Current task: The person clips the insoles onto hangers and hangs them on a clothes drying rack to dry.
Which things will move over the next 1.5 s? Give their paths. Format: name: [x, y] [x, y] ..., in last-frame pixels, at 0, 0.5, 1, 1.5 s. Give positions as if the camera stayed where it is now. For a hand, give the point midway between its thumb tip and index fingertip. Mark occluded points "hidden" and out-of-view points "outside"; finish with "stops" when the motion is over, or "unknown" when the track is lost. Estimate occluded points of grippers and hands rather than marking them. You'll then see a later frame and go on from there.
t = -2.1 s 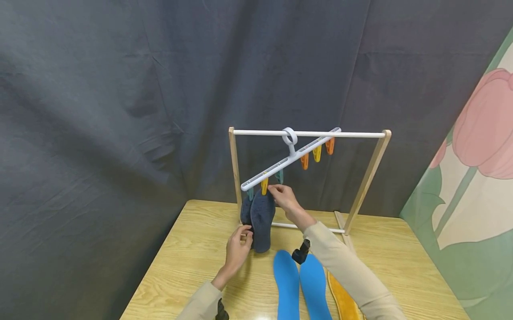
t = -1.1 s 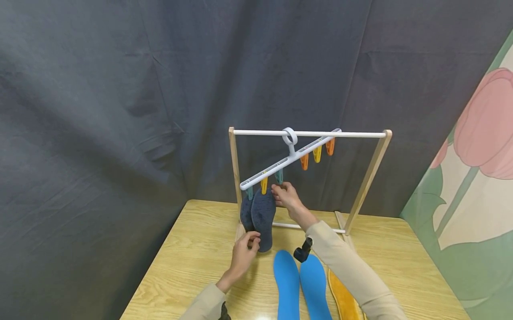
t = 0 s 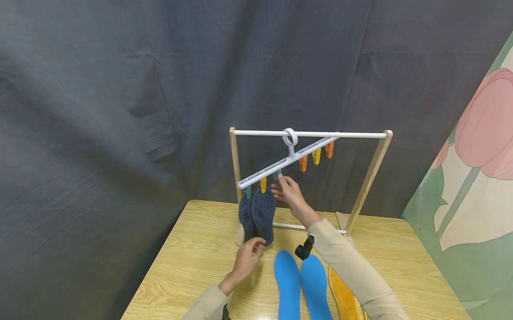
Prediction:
left hand: [271, 244] [276, 251] [279, 257] [280, 265]

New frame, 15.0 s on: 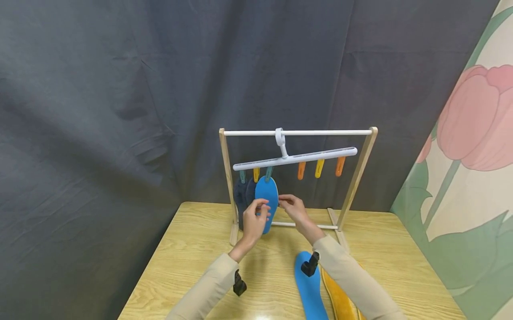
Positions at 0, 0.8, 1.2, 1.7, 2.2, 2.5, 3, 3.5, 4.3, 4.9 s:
left hand: [273, 203] [280, 202] [279, 198] [292, 190] [300, 183] [300, 179] [302, 173] [304, 171] stops
right hand: [285, 199] [290, 208] [295, 221] [303, 232] [301, 236] [302, 246] [301, 259] [299, 265] [302, 268] [305, 270]

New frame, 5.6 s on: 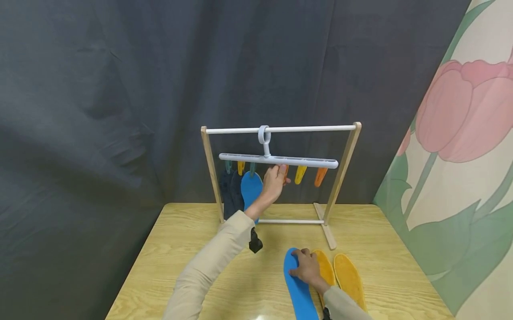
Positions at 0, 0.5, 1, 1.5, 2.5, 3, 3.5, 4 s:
blue insole: [299, 285] [299, 286] [298, 285] [298, 283] [298, 283] [297, 282] [294, 280] [294, 274]
right hand: [297, 263] [297, 262] [295, 260] [297, 258] [302, 260] [299, 259] [296, 257] [294, 253]

